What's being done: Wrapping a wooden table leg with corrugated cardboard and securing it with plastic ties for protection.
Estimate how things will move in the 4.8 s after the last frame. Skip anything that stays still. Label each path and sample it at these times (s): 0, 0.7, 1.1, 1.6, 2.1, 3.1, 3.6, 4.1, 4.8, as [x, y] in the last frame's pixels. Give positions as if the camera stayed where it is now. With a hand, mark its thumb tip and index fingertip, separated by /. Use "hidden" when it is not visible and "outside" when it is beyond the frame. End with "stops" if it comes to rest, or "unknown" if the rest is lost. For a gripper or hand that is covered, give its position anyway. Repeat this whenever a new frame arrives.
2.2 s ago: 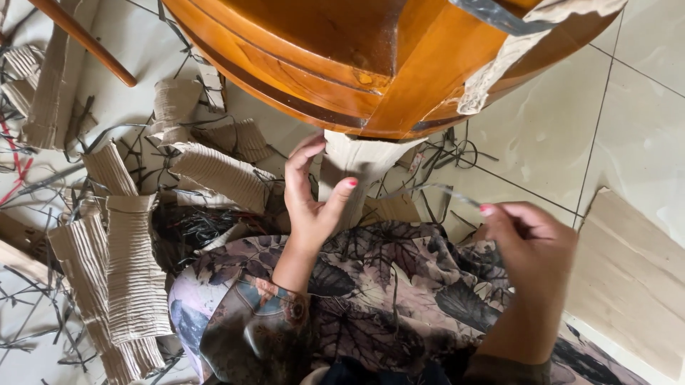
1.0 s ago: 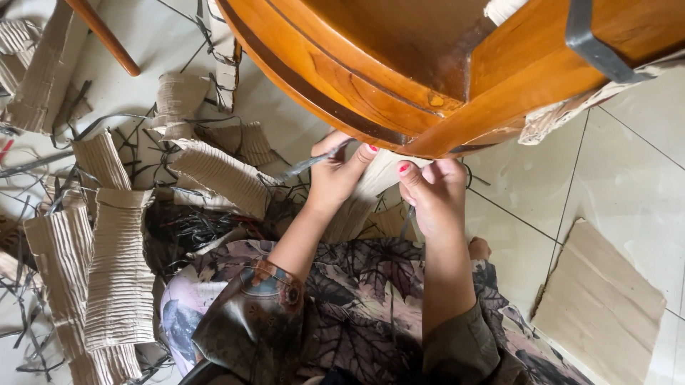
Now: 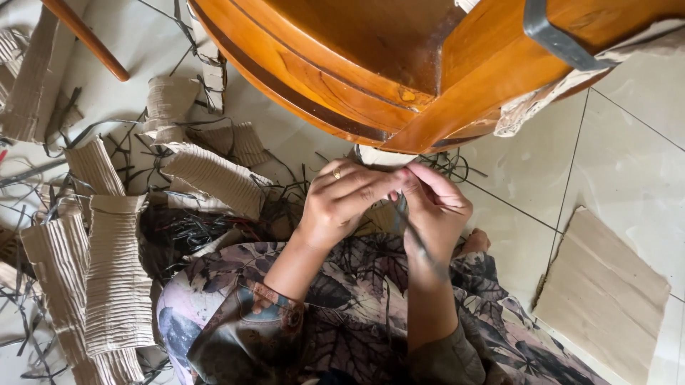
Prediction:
gray plastic tie: [400, 198] [402, 189] [401, 186] [387, 189] [399, 183] [369, 170] [382, 177] [379, 182] [368, 162]
left hand: [392, 184]/[401, 179] [394, 181]/[406, 175] [394, 199]/[399, 200] [390, 199]/[393, 201] [387, 196]/[391, 202] [316, 133]/[337, 149] [373, 178]/[362, 148] [361, 174]/[362, 172] [368, 181]/[365, 174]
right hand: [403, 173]/[408, 165] [417, 197]/[416, 175] [406, 191]/[400, 184] [399, 198]/[409, 193] [396, 193]/[410, 192] [386, 202]/[371, 216] [403, 221]/[400, 249] [394, 233]/[405, 257] [374, 205]/[426, 167]

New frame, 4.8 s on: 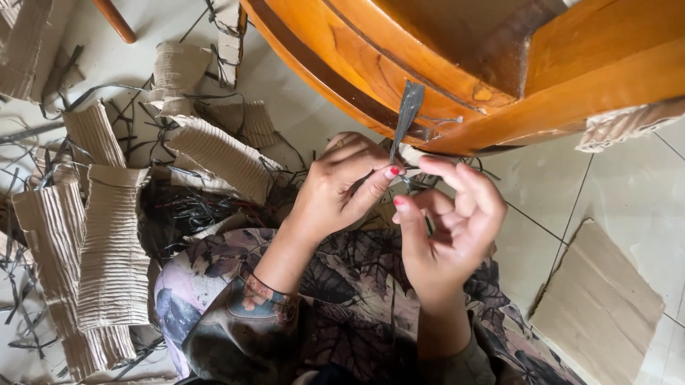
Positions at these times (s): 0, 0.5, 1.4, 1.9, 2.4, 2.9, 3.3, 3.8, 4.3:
gray plastic tie: [398, 155] [395, 151] [388, 152] [403, 165] [404, 168] [401, 172] [388, 173] stops
gray plastic tie: [393, 303] [393, 303] [393, 303] [393, 303] [393, 303] [393, 303] [393, 303] [387, 297] [438, 236]
left hand: [395, 175]/[392, 167] [393, 164]/[391, 161] [379, 169]/[355, 146] [389, 181]/[365, 116] [383, 187]/[370, 137] [366, 159]/[345, 148] [308, 156]/[307, 137] [319, 212]/[313, 202] [331, 201]/[325, 186]
right hand: [400, 202]/[465, 167] [395, 165]/[396, 171] [404, 163]/[392, 164] [403, 170]/[393, 176] [398, 177]/[398, 181] [435, 182]/[457, 205] [431, 246]/[433, 237] [403, 279]/[384, 256] [433, 240]/[421, 247]

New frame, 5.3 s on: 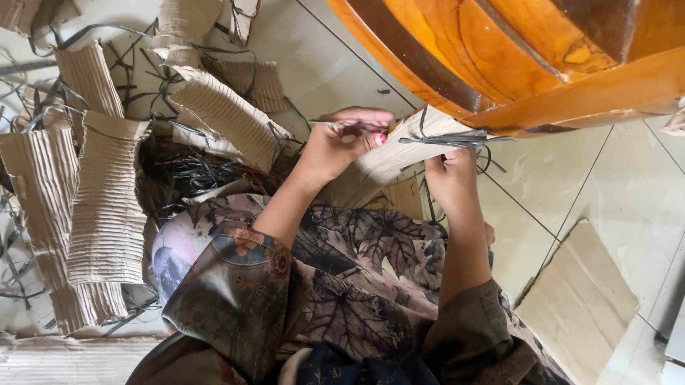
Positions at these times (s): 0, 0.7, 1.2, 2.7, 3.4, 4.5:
gray plastic tie: [369, 128] [427, 175] [434, 176] [383, 125] [356, 127] [406, 138]
left hand: [390, 141]/[390, 113] [400, 166]/[405, 169] [407, 174]/[397, 178] [385, 165]/[377, 161] [373, 126]/[373, 158] [401, 159]/[403, 153]
right hand: [432, 147]/[431, 138] [408, 181]/[404, 182] [405, 177]/[404, 173] [396, 163]/[391, 163] [363, 166]/[361, 174] [394, 173]/[404, 187]

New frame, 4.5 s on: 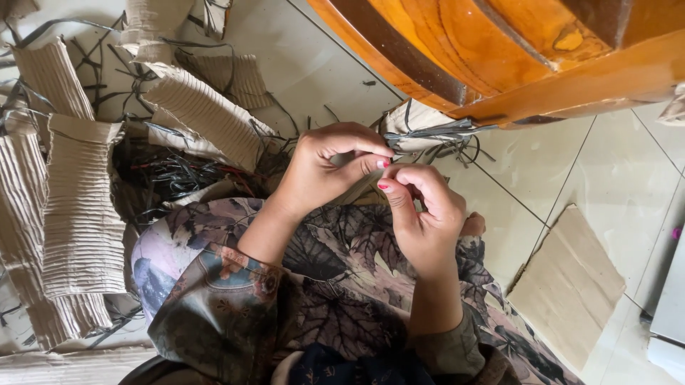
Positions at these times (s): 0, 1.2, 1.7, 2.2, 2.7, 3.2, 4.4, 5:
gray plastic tie: [387, 163] [375, 160] [387, 152] [391, 145] [386, 146] stops
left hand: [388, 159]/[390, 152] [378, 151]/[381, 154] [385, 147]/[381, 143] [381, 150]/[385, 125] [379, 142]/[383, 133] [378, 144]/[373, 125] [371, 151]/[366, 99] [370, 153]/[370, 107]
right hand: [382, 174]/[392, 188] [388, 159]/[382, 160] [381, 155]/[382, 161] [391, 152]/[390, 151] [389, 150]/[388, 146] [392, 150]/[387, 151] [386, 149]/[385, 147] [384, 150]/[383, 148]

